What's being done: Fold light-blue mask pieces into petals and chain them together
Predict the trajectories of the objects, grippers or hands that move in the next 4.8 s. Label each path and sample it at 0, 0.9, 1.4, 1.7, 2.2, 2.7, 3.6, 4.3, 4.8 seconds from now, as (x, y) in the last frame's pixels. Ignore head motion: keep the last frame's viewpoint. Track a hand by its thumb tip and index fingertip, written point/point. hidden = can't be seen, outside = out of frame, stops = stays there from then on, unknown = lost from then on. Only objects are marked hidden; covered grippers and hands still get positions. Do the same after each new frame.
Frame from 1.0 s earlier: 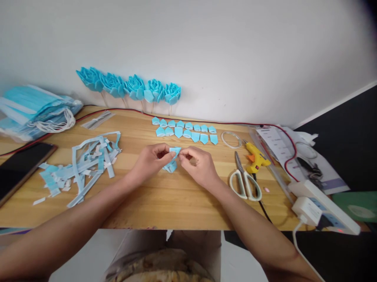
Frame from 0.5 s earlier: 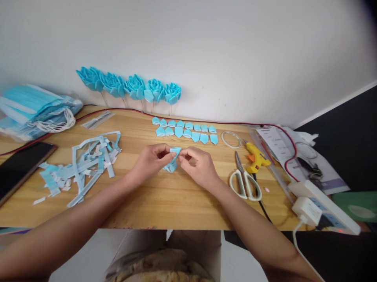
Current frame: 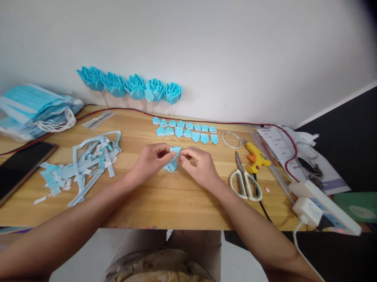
folded light-blue mask petal: (175, 151) (147, 119) (95, 92) (109, 98) (169, 137) (174, 142) stops
small white mask scrap: hidden (178, 145) (117, 139) hidden hidden hidden hidden hidden hidden
left hand: (176, 153)/(171, 160) (145, 122)/(140, 132) (94, 93)/(90, 109) (110, 101)/(109, 115) (167, 139)/(161, 149) (170, 143)/(166, 148) (169, 147)/(171, 147) stops
right hand: (183, 158)/(179, 160) (181, 146)/(176, 148) (115, 142)/(120, 148) (128, 133)/(118, 135) (173, 142)/(175, 147) (176, 146)/(185, 151) (175, 147)/(183, 153) stops

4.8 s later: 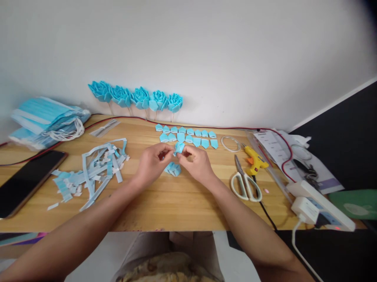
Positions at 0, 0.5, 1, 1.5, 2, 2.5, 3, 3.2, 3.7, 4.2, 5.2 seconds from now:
left hand: (172, 152)/(174, 154) (173, 146)/(172, 148) (175, 152)/(173, 157) (175, 150)/(168, 158) (172, 148)/(172, 152) (172, 152)/(175, 152) (172, 152)/(175, 153) (172, 152)/(175, 154) (170, 150)/(172, 152) (124, 136)/(124, 140) (112, 151)/(121, 147)

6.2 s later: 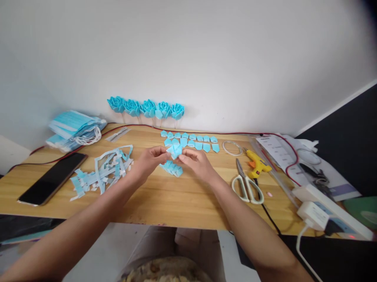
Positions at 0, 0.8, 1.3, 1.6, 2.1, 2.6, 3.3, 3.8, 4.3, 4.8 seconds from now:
folded light-blue mask petal: (175, 151) (187, 144) (188, 158) (189, 157) (192, 158) (188, 163) (188, 163) (192, 155) (186, 159) (188, 158)
chain of light-blue petals: (172, 168) (172, 168) (172, 168) (172, 168) (174, 162) (173, 159) (175, 155) (181, 146) (175, 151) (168, 143)
left hand: (171, 154)/(168, 159) (113, 154)/(120, 152) (154, 153)/(155, 154) (173, 157)/(166, 162) (172, 151)/(168, 155) (171, 149)/(168, 154) (165, 142)/(174, 152) (177, 150)/(184, 163) (183, 163)/(183, 169) (173, 152)/(173, 158)
right hand: (179, 155)/(180, 163) (194, 140)/(193, 144) (193, 152)/(192, 151) (195, 152)/(193, 152) (197, 151)/(197, 153) (192, 156)/(191, 158) (191, 156)/(190, 156) (196, 149)/(196, 152) (191, 153)/(189, 154) (195, 152)/(195, 153)

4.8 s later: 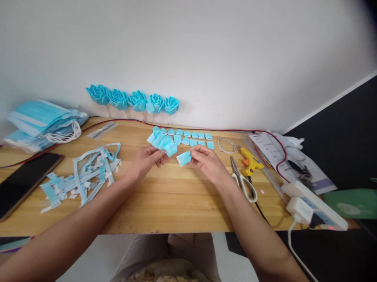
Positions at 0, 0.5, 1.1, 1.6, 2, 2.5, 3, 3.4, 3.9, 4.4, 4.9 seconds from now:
folded light-blue mask petal: (184, 158) (180, 161) (180, 160) (180, 161) (180, 159) (181, 160) (179, 162) (180, 164) (181, 165) (180, 165) (187, 173)
chain of light-blue petals: (162, 142) (166, 145) (167, 146) (166, 144) (167, 146) (168, 146) (169, 146) (171, 148) (172, 149) (172, 149) (180, 157)
left hand: (167, 152)/(167, 158) (171, 155)/(168, 163) (173, 155)/(170, 165) (170, 152)/(168, 161) (172, 155)/(172, 163) (178, 159)/(176, 166) (177, 159)/(174, 165) (177, 161)/(170, 168) (178, 162)/(170, 169) (177, 160)/(168, 168) (172, 152)/(172, 163)
right hand: (191, 152)/(191, 153) (185, 154)/(185, 155) (185, 154)/(185, 155) (186, 154)/(186, 155) (186, 153)/(186, 155) (186, 153)/(186, 155) (180, 158)/(179, 157) (180, 159)/(185, 162) (178, 159)/(182, 163) (183, 154)/(184, 165) (184, 153)/(184, 158)

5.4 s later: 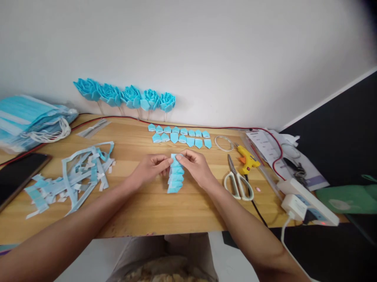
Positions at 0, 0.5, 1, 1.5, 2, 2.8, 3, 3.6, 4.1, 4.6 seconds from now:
folded light-blue mask petal: (174, 189) (175, 191) (176, 185) (179, 187) (180, 189) (176, 180) (177, 181) (176, 178) (176, 173) (176, 173)
chain of light-blue petals: (176, 172) (176, 175) (175, 169) (177, 169) (178, 171) (175, 163) (176, 164) (173, 160) (175, 157) (174, 157)
right hand: (177, 155)/(178, 161) (176, 156)/(181, 166) (184, 148)/(181, 161) (180, 152)/(183, 163) (179, 153)/(183, 164) (180, 153)/(183, 164) (175, 159)/(181, 165) (178, 156)/(181, 164) (180, 153)/(182, 162) (177, 157)/(184, 165)

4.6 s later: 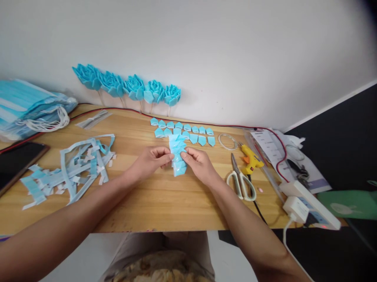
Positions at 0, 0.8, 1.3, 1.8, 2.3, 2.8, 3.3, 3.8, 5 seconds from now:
folded light-blue mask petal: (180, 170) (178, 164) (178, 163) (178, 161) (179, 151) (179, 152) (177, 151) (181, 157) (178, 158)
chain of light-blue petals: (178, 153) (176, 148) (176, 148) (175, 147) (172, 143) (172, 145) (168, 140) (174, 141) (171, 142)
left hand: (176, 156)/(170, 163) (175, 153)/(169, 161) (176, 155)/(170, 164) (175, 153)/(170, 162) (172, 146)/(169, 159) (175, 155)/(170, 161) (173, 154)/(169, 159) (173, 150)/(174, 157) (173, 149)/(173, 155)
right hand: (181, 153)/(188, 162) (185, 150)/(190, 162) (179, 156)/(185, 162) (185, 149)/(184, 161) (180, 155)/(182, 162) (180, 156)/(183, 162) (182, 154)/(179, 160) (186, 148)/(186, 154) (183, 150)/(182, 155)

